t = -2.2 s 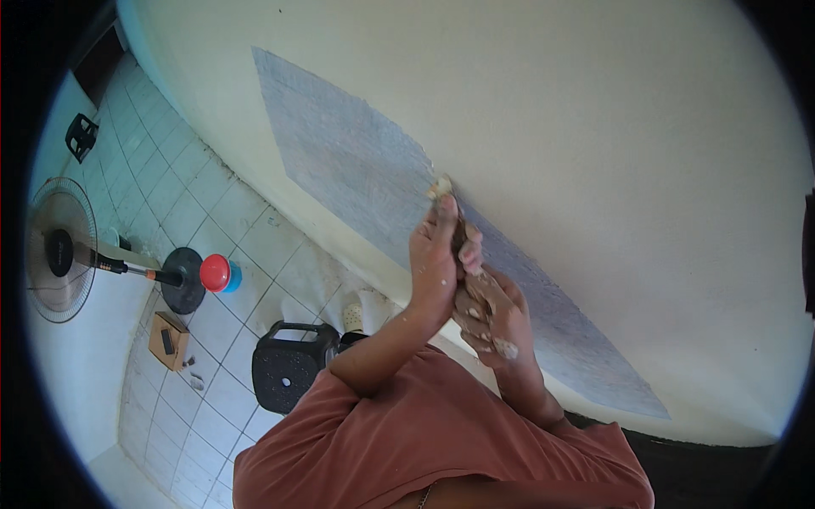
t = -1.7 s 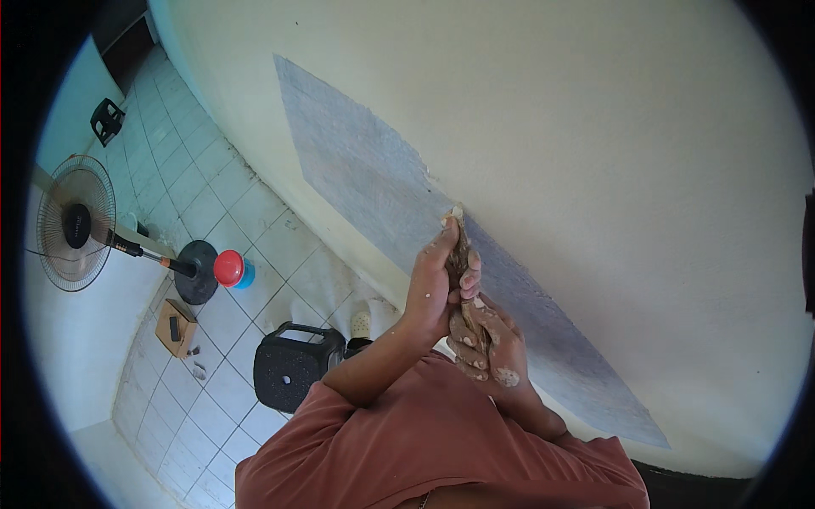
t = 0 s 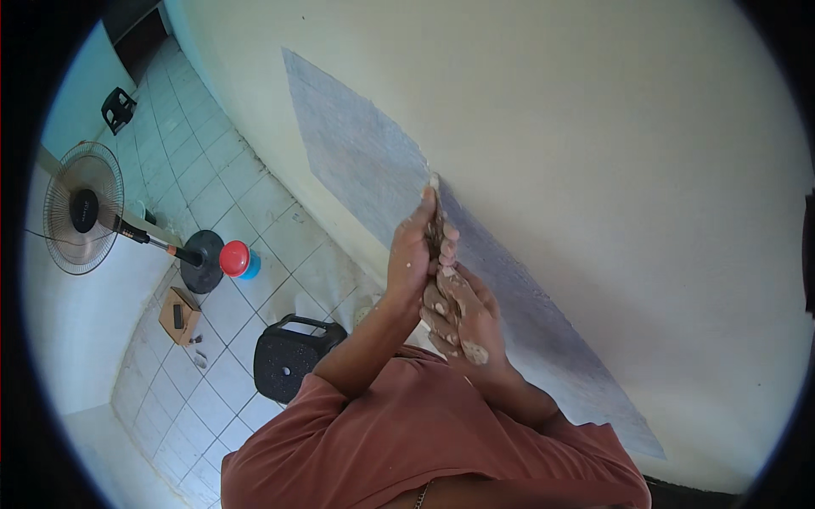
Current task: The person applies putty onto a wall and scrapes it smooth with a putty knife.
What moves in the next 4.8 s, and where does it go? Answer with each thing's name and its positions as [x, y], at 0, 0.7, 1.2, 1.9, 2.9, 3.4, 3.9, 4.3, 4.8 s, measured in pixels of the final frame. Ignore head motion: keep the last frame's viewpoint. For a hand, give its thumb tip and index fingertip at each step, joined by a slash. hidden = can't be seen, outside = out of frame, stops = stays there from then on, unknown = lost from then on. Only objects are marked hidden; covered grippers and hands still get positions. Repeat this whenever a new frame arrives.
putty-stained metal putty knife: [436, 239] [432, 237] [442, 248] [457, 289] [496, 308] [503, 304] [493, 271] [481, 272] [482, 282]
left hand: [437, 204]/[458, 244] [425, 185]/[441, 217] [430, 193]/[449, 228] [402, 194]/[411, 198] [462, 297]/[459, 261] [521, 322]/[498, 260] [505, 294]/[485, 230] [500, 300]/[476, 220] [456, 255]/[455, 225]
right hand: [449, 271]/[437, 276] [443, 266]/[427, 263] [451, 276]/[435, 272] [474, 315]/[457, 313] [509, 333]/[492, 332] [514, 325]/[494, 314] [502, 296]/[492, 250] [485, 298]/[481, 255] [488, 306]/[483, 266]

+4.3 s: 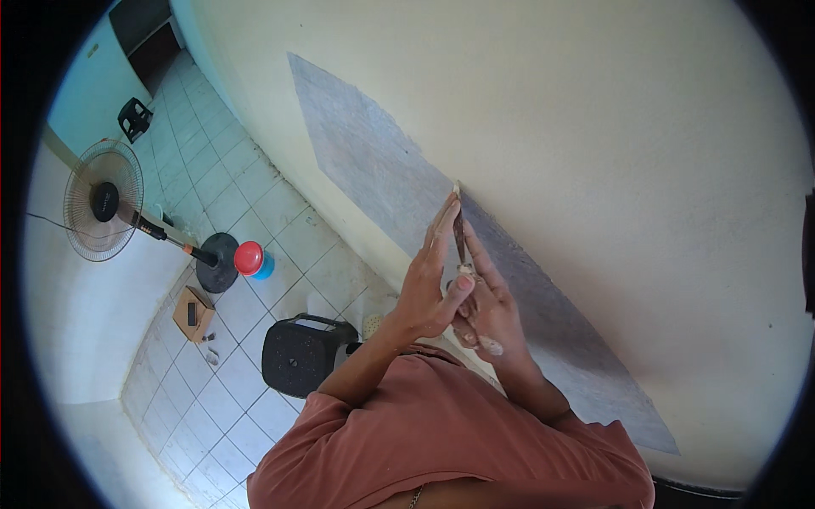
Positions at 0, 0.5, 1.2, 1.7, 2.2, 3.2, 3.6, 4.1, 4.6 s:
putty-stained metal putty knife: [461, 249] [465, 262] [444, 252] [439, 245] [441, 250] [428, 230] [432, 239] [424, 229] [433, 237]
left hand: [475, 273]/[453, 200] [435, 232]/[439, 209] [434, 195]/[452, 215] [427, 190]/[449, 212] [438, 199]/[457, 226] [412, 179]/[441, 202] [423, 188]/[445, 212] [419, 179]/[441, 203] [427, 184]/[441, 205]
right hand: [467, 276]/[464, 236] [471, 284]/[468, 247] [452, 273]/[454, 236] [448, 266]/[446, 229] [450, 269]/[449, 235] [437, 257]/[440, 217] [437, 263]/[435, 230] [430, 252]/[430, 219] [437, 257]/[435, 224]

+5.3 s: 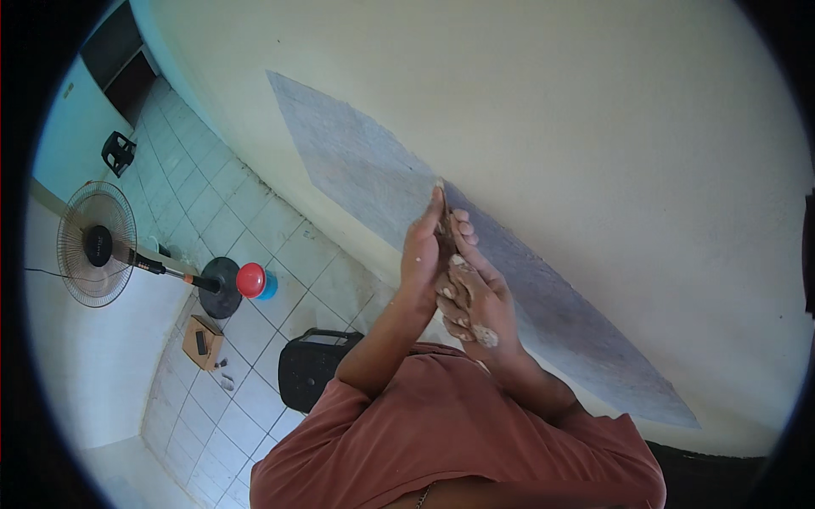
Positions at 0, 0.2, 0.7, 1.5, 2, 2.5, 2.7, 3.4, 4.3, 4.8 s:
putty-stained metal putty knife: [448, 243] [451, 247] [445, 245] [513, 296] [523, 317] [512, 298] [509, 303] [463, 263] [500, 292] [489, 276]
left hand: [430, 188]/[458, 213] [438, 194]/[463, 218] [430, 192]/[457, 217] [455, 254]/[457, 221] [395, 298]/[385, 280] [383, 146]/[346, 107] [423, 176]/[391, 137] [431, 307]/[404, 262] [411, 161]/[383, 121] [388, 222]/[388, 201]
right hand: [460, 269]/[455, 230] [462, 269]/[456, 232] [449, 264]/[447, 229] [513, 323]/[512, 286] [522, 331]/[518, 285] [505, 325]/[502, 316] [506, 334]/[504, 320] [474, 295]/[466, 261] [505, 324]/[503, 287] [496, 303]/[490, 272]

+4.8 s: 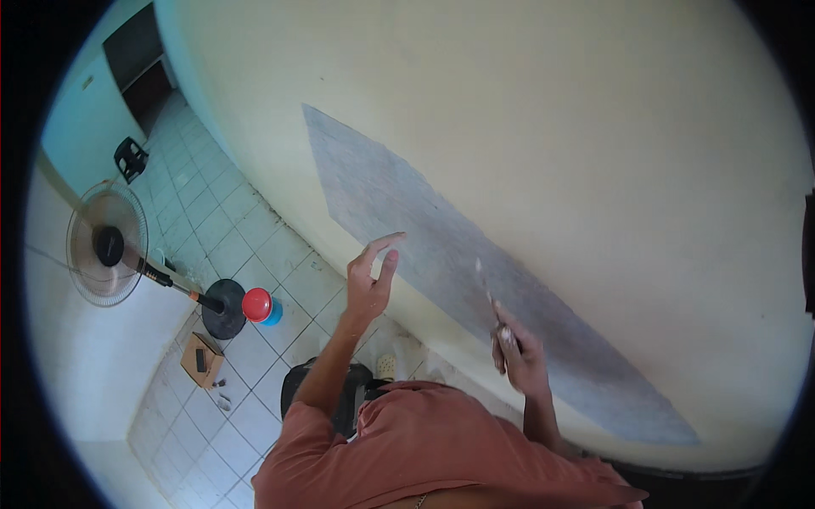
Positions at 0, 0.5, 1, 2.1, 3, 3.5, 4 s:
putty-stained metal putty knife: [494, 309] [480, 297] [468, 286] [484, 299] [493, 319] [477, 299] [440, 295]
left hand: [403, 258]/[403, 239] [472, 258]/[485, 270] [465, 244]/[474, 257] [477, 258]/[486, 271] [391, 362]/[394, 362] [423, 279]/[430, 283] [442, 272]/[444, 288]
right hand: [500, 334]/[495, 306] [494, 322]/[489, 299] [476, 312]/[476, 294] [489, 322]/[488, 304] [494, 340]/[484, 328] [483, 327]/[482, 295] [434, 315]/[447, 294]

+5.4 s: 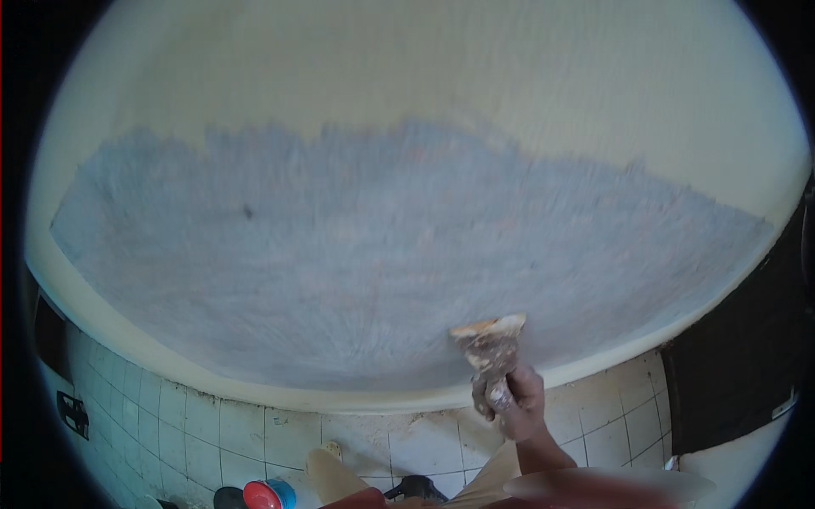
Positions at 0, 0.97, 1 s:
putty-stained metal putty knife: [494, 368] [526, 336] [523, 332]
left hand: [423, 437]/[431, 426] [454, 452]/[449, 446] [452, 450]/[448, 444]
right hand: [490, 387]/[479, 370] [524, 378]/[537, 316] [520, 378]/[536, 315]

